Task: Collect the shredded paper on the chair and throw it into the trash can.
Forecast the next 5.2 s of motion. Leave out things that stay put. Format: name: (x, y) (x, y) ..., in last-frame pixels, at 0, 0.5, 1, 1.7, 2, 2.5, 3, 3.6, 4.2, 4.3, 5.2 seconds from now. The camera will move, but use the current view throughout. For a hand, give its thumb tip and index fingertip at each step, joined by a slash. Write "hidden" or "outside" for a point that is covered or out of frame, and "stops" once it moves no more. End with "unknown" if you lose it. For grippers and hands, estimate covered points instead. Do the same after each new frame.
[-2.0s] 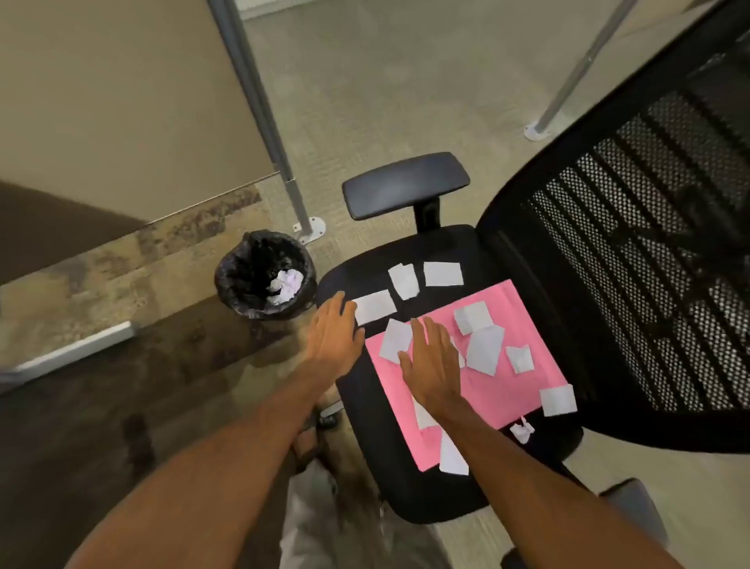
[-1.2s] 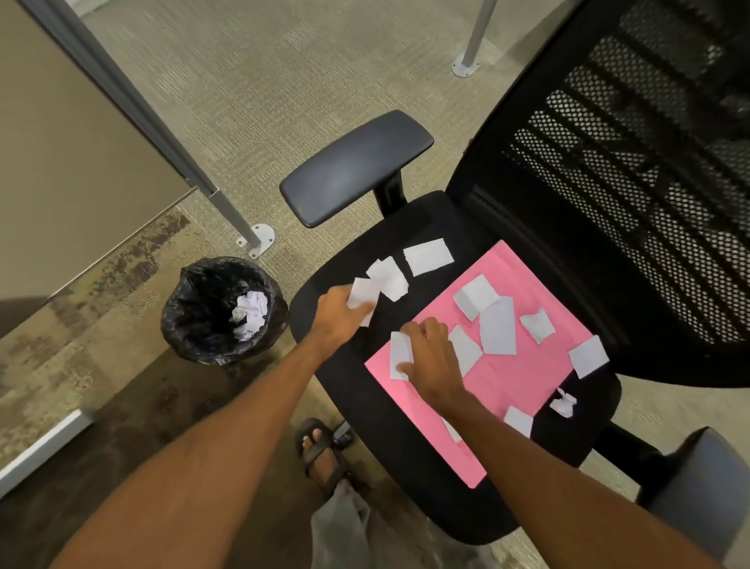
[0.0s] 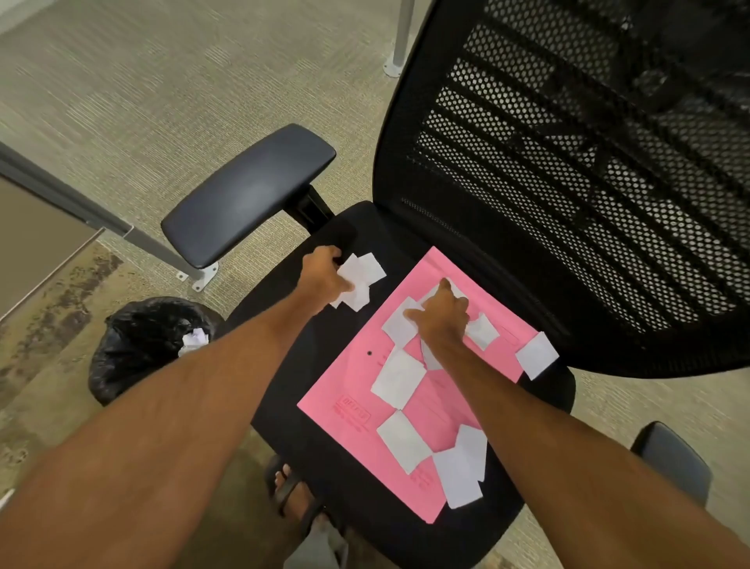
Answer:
bunch of white paper scraps: (357, 279) (357, 277) (403, 368) (398, 365) (386, 352) (375, 332) (260, 316) (131, 371) (160, 357) (162, 354) (186, 362)
bunch of white paper scraps: (404, 320) (409, 318) (413, 315) (438, 346) (436, 351) (437, 330) (298, 301) (151, 346) (158, 355) (159, 361) hidden
left hand: (352, 288)/(336, 254) (345, 283)/(339, 268) (398, 379)/(397, 354) (392, 375)/(389, 354) (387, 359)/(373, 345) (373, 337)/(376, 326) (246, 319)/(246, 301) (101, 378)/(86, 376) (138, 365)/(121, 365) (147, 361)/(124, 363) (168, 327)/(142, 308)
right hand: (405, 311)/(445, 284) (407, 309)/(437, 278) (409, 308)/(428, 282) (438, 340)/(434, 321) (432, 333)/(432, 322) (432, 326)/(425, 313) (293, 292)/(287, 283) (159, 334)/(150, 325) (162, 346)/(159, 329) (156, 351)/(159, 327) (165, 325)/(164, 302)

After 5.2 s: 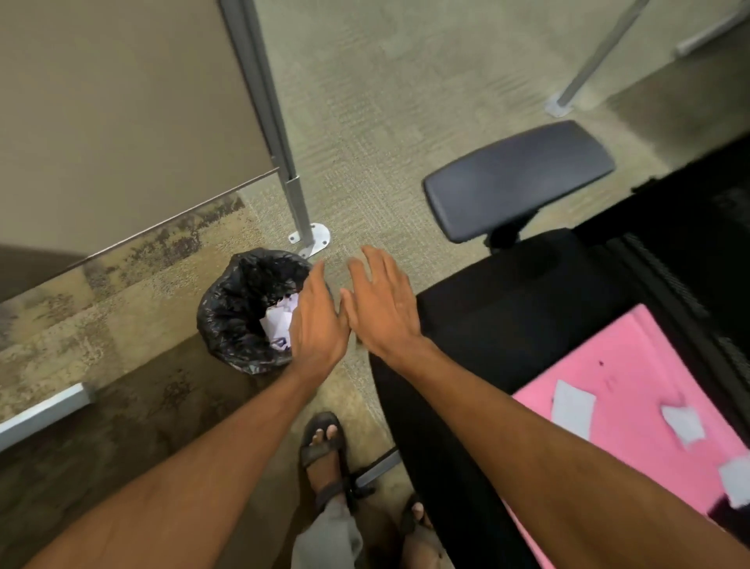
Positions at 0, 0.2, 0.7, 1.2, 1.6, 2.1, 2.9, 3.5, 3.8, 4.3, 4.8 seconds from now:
bunch of white paper scraps: (572, 411) (572, 411) (572, 411) (565, 436) (588, 507) (559, 554) outside (627, 535) (613, 457) (589, 383) (466, 316)
small bunch of white paper scraps: (683, 424) (683, 424) (683, 424) (664, 419) (746, 464) (736, 471) (721, 521) (724, 534) (697, 513) (621, 444) (539, 346)
left hand: (344, 290)/(322, 261) (395, 296)/(365, 261) (584, 420)/(586, 369) (577, 435)/(596, 386) (619, 488)/(636, 496) (582, 565)/(606, 512) (674, 564)/(677, 546) (668, 525)/(674, 512) (636, 450)/(637, 438) (608, 382)/(608, 372) (473, 305)/(468, 305)
right hand: (347, 288)/(352, 263) (402, 295)/(419, 264) (609, 399)/(630, 370) (670, 450)/(683, 410) (730, 465)/(743, 438) (725, 479)/outside (710, 535)/(737, 517) (713, 549)/(729, 536) (673, 505)/(692, 500) (625, 447)/(642, 430) (532, 351)/(557, 362)

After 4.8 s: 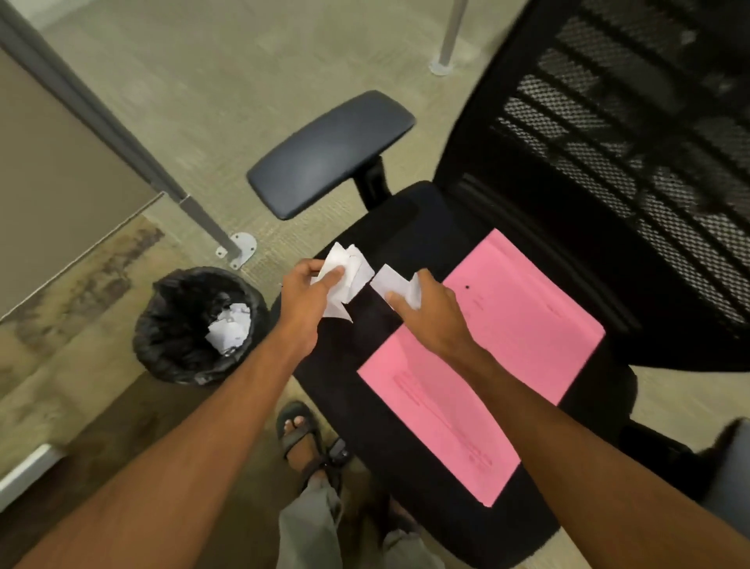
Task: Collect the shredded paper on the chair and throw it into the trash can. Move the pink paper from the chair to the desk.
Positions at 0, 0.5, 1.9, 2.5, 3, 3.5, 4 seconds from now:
bunch of white paper scraps: (345, 278) (210, 310) (215, 332) (231, 327) stops
small bunch of white paper scraps: (396, 286) (216, 289) (194, 311) hidden hidden hidden hidden
left hand: (339, 267)/(333, 268) (184, 305)/(176, 301) (166, 319)/(166, 323) (189, 290)/(172, 275) (358, 306)/(354, 276) (422, 316)/(411, 296) (421, 323)/(425, 319)
right hand: (388, 291)/(412, 295) (223, 306)/(234, 282) (196, 316)/(201, 298) (201, 289)/(198, 262) (368, 309)/(375, 272) (477, 345)/(515, 323) (525, 387)/(572, 375)

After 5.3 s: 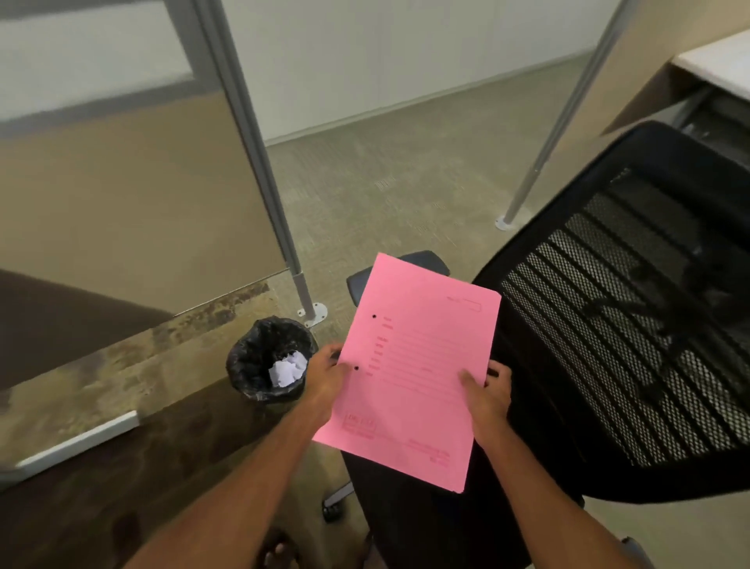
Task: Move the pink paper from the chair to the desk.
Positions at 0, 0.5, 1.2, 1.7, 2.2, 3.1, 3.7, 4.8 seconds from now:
pink paper folder: (412, 367) (297, 324) outside outside outside hidden hidden hidden
left hand: (349, 363)/(351, 349) (226, 349)/(220, 330) outside outside unknown
right hand: (461, 373)/(484, 363) (360, 314)/(375, 294) outside outside outside unknown

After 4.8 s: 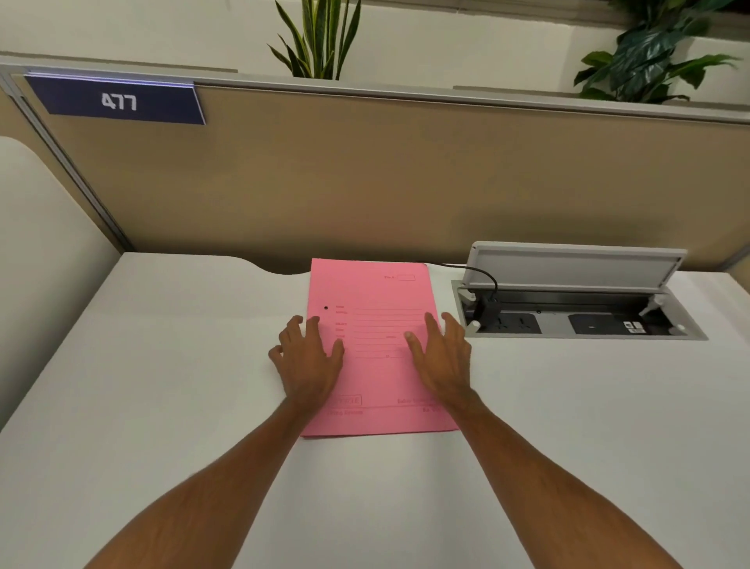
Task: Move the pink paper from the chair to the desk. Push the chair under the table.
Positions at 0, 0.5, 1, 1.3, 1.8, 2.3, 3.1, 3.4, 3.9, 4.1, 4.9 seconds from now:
left hand: (337, 338)/(314, 320) (415, 383)/(394, 355) (514, 468)/(487, 424) outside/(581, 524) outside unknown
right hand: (410, 331)/(431, 313) (449, 389)/(472, 358) (550, 490)/(581, 453) outside outside unknown

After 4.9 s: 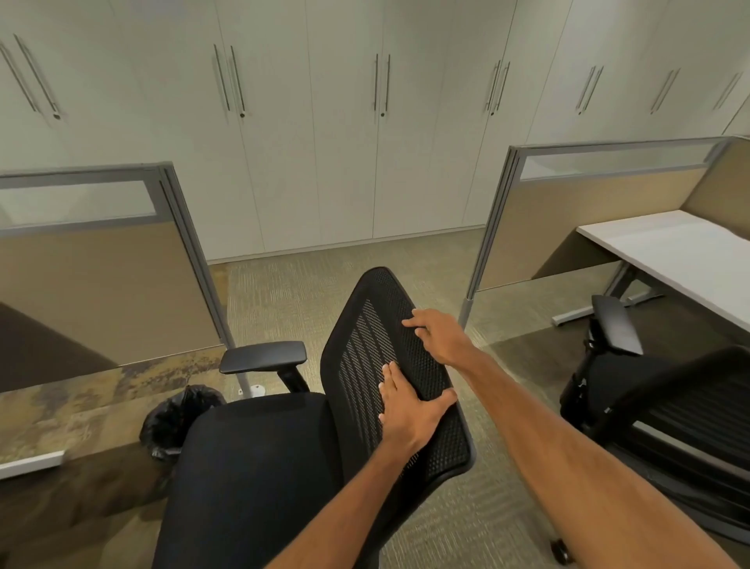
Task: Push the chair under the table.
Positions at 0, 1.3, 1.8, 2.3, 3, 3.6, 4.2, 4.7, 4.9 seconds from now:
black mesh office chair: (340, 463) (336, 459) (330, 468) (323, 469) (302, 492) (229, 542) outside outside outside
left hand: (457, 388)/(393, 359) (460, 380)/(400, 348) (438, 372)/(400, 367) (433, 383)/(393, 380) (410, 405)/(365, 403) (323, 455)/(279, 458) (221, 487)/(175, 505) (124, 510)/(70, 538) (75, 528)/(23, 557)
right hand: (421, 326)/(408, 320) (412, 334)/(382, 342) (410, 343)/(392, 346) (400, 344)/(378, 353) (379, 362)/(356, 371) (302, 404)/(275, 410) (209, 427)/(174, 440) (122, 441)/(89, 456) (79, 454)/(53, 464)

